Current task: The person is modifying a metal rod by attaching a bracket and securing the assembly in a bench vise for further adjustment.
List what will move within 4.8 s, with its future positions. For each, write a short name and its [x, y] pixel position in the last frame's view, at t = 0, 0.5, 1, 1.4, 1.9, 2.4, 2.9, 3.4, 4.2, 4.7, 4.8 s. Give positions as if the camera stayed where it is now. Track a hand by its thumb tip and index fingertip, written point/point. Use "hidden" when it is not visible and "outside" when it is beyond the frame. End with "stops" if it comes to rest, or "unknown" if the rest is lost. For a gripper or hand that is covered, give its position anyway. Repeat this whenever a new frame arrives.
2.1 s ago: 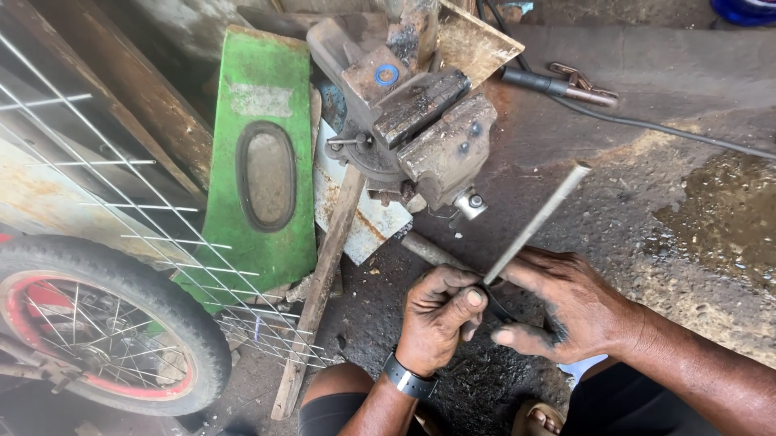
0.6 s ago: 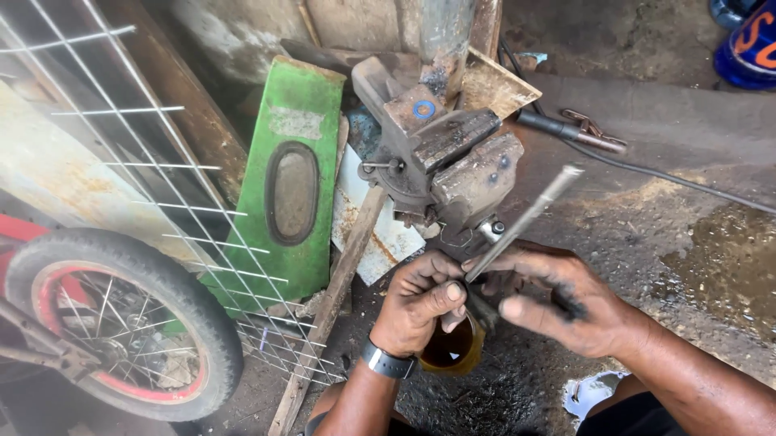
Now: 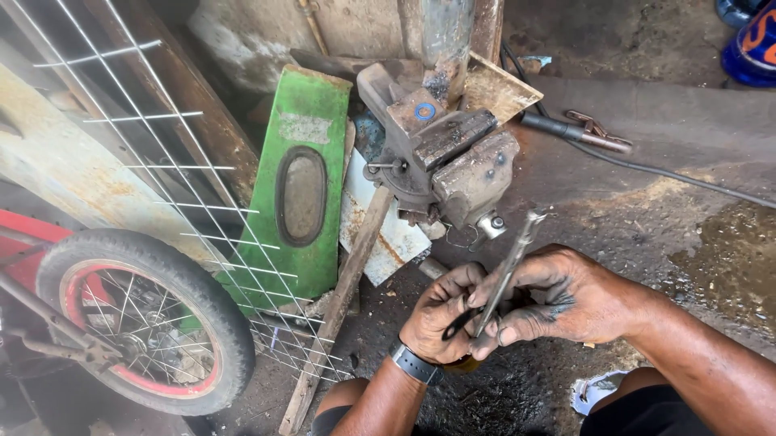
long steel rod: [507, 274] [539, 224] [555, 206] [523, 182] [426, 79] [436, 81] [422, 82] [430, 91] [389, 95] [428, 93] [432, 92]
small black metal bracket: [460, 323] [463, 271] [452, 255] [439, 246] [405, 157] [411, 156] [414, 155] [420, 157] [406, 163] [417, 156] [419, 156]
bench vise handle bar: [492, 225] [492, 225] [492, 225] [492, 225] [492, 225] [492, 225] [492, 225] [492, 225] [519, 211] [526, 207] [536, 196]
left hand: [473, 298]/[482, 292] [476, 279]/[472, 268] [483, 294]/[459, 257] [474, 277]/[425, 218] [421, 181]/[397, 143] [427, 175]/[415, 142] [418, 154]/[413, 152] [424, 154]/[422, 152] [410, 163]/[405, 161] [427, 159]/[422, 155] [428, 158]/[423, 153]
right hand: [504, 339]/[476, 306] [494, 298]/[492, 282] [489, 272]/[487, 262] [476, 259]/[459, 252] [418, 150]/[409, 151] [426, 152]/[422, 147] [430, 144]/[422, 138] [522, 221]/[513, 229] [518, 229]/[536, 197] [520, 236]/[554, 193] [525, 232]/[562, 178]

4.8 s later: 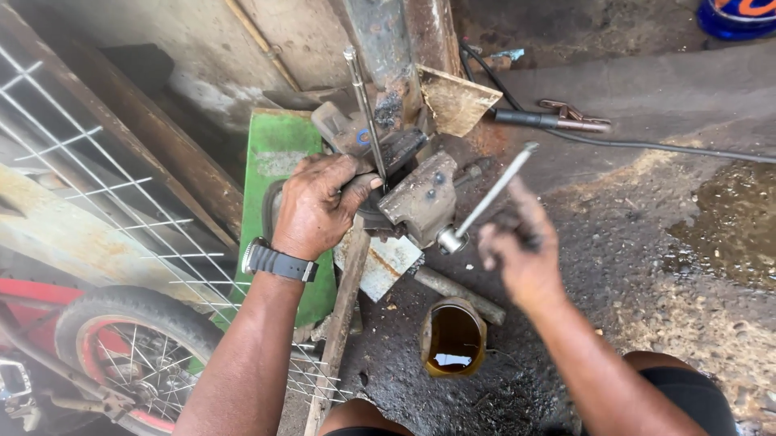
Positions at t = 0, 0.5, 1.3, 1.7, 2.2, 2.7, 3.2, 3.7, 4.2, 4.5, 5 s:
long steel rod: [367, 117] [339, 130] [341, 146] [345, 143] [344, 146] [342, 149] [345, 153] [335, 149] [340, 151] [336, 154] [343, 152]
small black metal bracket: [367, 177] [365, 184] [360, 195] [360, 194] [361, 192] [361, 195] [363, 197] [360, 195] stops
bench vise handle bar: [492, 195] [494, 205] [432, 275] [502, 195] [493, 196] [408, 278] [487, 213] [416, 269] [494, 207] [492, 207] [433, 262]
left hand: [376, 177]/[371, 174] [368, 182]/[363, 179] [369, 196]/[355, 199] [372, 193]/[358, 196] [373, 192]/[357, 197] [369, 196]/[355, 199] [370, 196]/[359, 201] [366, 196]/[354, 201] [367, 199]/[355, 202] [367, 199]/[352, 201] [366, 199]/[354, 193]
right hand: [490, 230]/[514, 174] [529, 199]/[549, 166] [414, 319]/[402, 288] [498, 236]/[501, 194] [489, 229]/[494, 176] [401, 318]/[387, 284] [495, 206]/[491, 190] [396, 315]/[377, 288] [520, 210]/[522, 189] [417, 303]/[411, 278] [471, 275]/[468, 262]

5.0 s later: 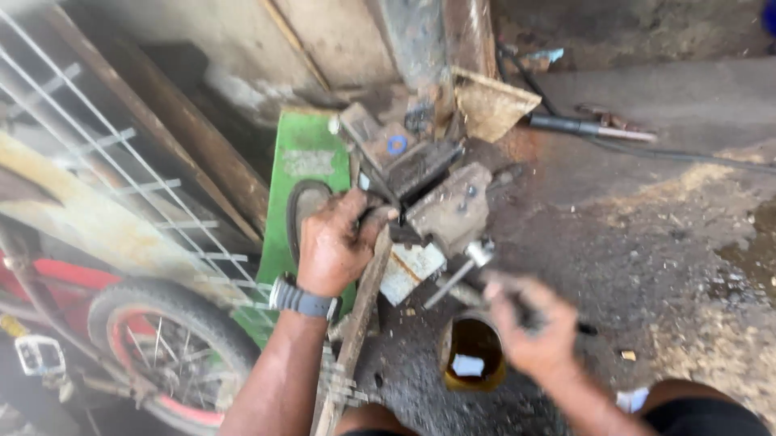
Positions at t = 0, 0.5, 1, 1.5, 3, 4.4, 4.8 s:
long steel rod: [365, 163] [341, 120] [374, 128] [339, 141] [360, 133] [393, 112] [386, 112]
bench vise handle bar: [453, 280] [475, 253] [475, 253] [494, 230] [460, 285] [489, 258] [489, 258]
left hand: [387, 213]/[374, 206] [389, 208]/[378, 206] [392, 209]/[379, 208] [388, 211]/[374, 214] [398, 212]/[375, 217] [400, 204]/[395, 203] [400, 205]/[388, 211]
right hand: [494, 295]/[490, 282] [354, 165]/[377, 171] [451, 181]/[460, 169] [485, 274]/[485, 221] [413, 349]/[403, 319] [395, 176]/[403, 182] [393, 178]/[405, 183]

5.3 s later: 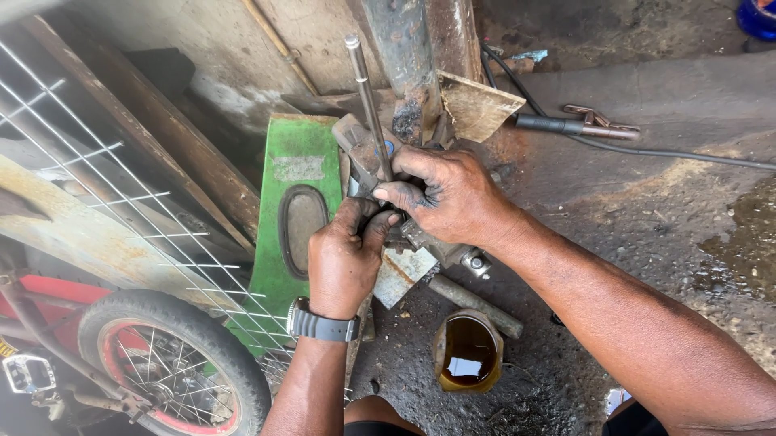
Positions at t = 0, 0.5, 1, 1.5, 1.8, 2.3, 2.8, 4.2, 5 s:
long steel rod: [370, 114] [354, 124] [372, 143] [358, 153] [358, 152] [357, 157] [352, 156] [346, 151] [345, 148]
bench vise handle bar: [477, 263] [477, 263] [477, 263] [430, 299] [499, 256] [455, 292] [442, 284] [471, 275] [421, 299]
right hand: [380, 186]/[390, 184] [378, 190]/[391, 188] [541, 179]/[546, 164] [438, 360]/[425, 310] [511, 248]/[523, 204] [496, 268]/[502, 202] [440, 342]/[429, 328] [476, 274]/[456, 301] [396, 350]/[399, 311]

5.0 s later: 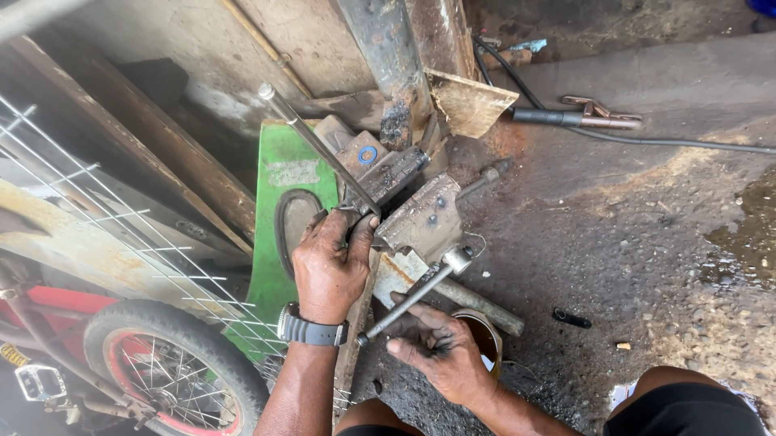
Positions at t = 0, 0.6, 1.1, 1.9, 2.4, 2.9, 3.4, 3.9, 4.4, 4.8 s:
long steel rod: [321, 151] [329, 155] [340, 154] [352, 170] [348, 163] stops
bench vise handle bar: [411, 299] [477, 250] [411, 299] [497, 221] [489, 231] [418, 294] [479, 220] [489, 213] [475, 228] [478, 239]
left hand: [373, 219]/[363, 225] [377, 219]/[365, 226] [375, 218]/[363, 224] [374, 226]/[361, 225] [363, 250]/[365, 233] [355, 247]/[362, 237] [318, 273]/[330, 253] [362, 230]/[366, 228] [374, 224]/[373, 225] [383, 220]/[368, 203]
right hand: [391, 349]/[394, 310] [495, 229]/[481, 250] [414, 326]/[388, 309] [493, 219]/[490, 204] [500, 224]/[493, 206] [412, 324]/[394, 307] [523, 173]/[529, 158] [580, 46]/[592, 51] [564, 106]/[540, 109] [547, 189]/[515, 201]

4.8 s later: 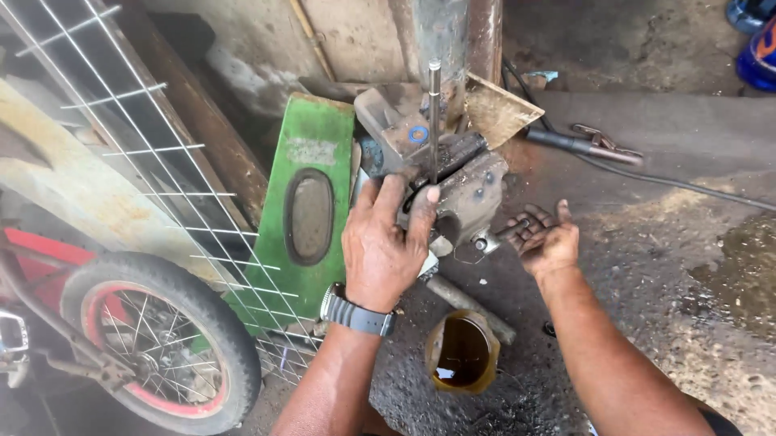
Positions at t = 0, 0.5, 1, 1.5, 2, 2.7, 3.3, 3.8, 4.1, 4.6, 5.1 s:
long steel rod: [434, 124] [431, 126] [432, 118] [388, 160] [406, 167] [459, 217] hidden hidden hidden hidden hidden
small black metal bracket: [420, 183] [423, 184] [424, 175] [402, 178] [407, 195] [389, 214] [272, 128] hidden hidden hidden hidden
bench vise handle bar: [497, 236] [487, 255] [500, 227] [468, 244] [459, 245] [497, 223] [497, 223] [497, 223] [497, 223] [497, 223] hidden
left hand: [435, 193]/[418, 176] [443, 176]/[424, 172] [436, 177]/[420, 177] [408, 185]/[405, 187] [422, 198]/[407, 200] [389, 218]/[386, 217] [201, 225]/[118, 189] unknown
right hand: [560, 201]/[527, 208] [576, 214]/[531, 211] [569, 255]/[510, 231] [504, 232]/[503, 207] [512, 244]/[472, 255] [494, 273]/[493, 243] outside unknown

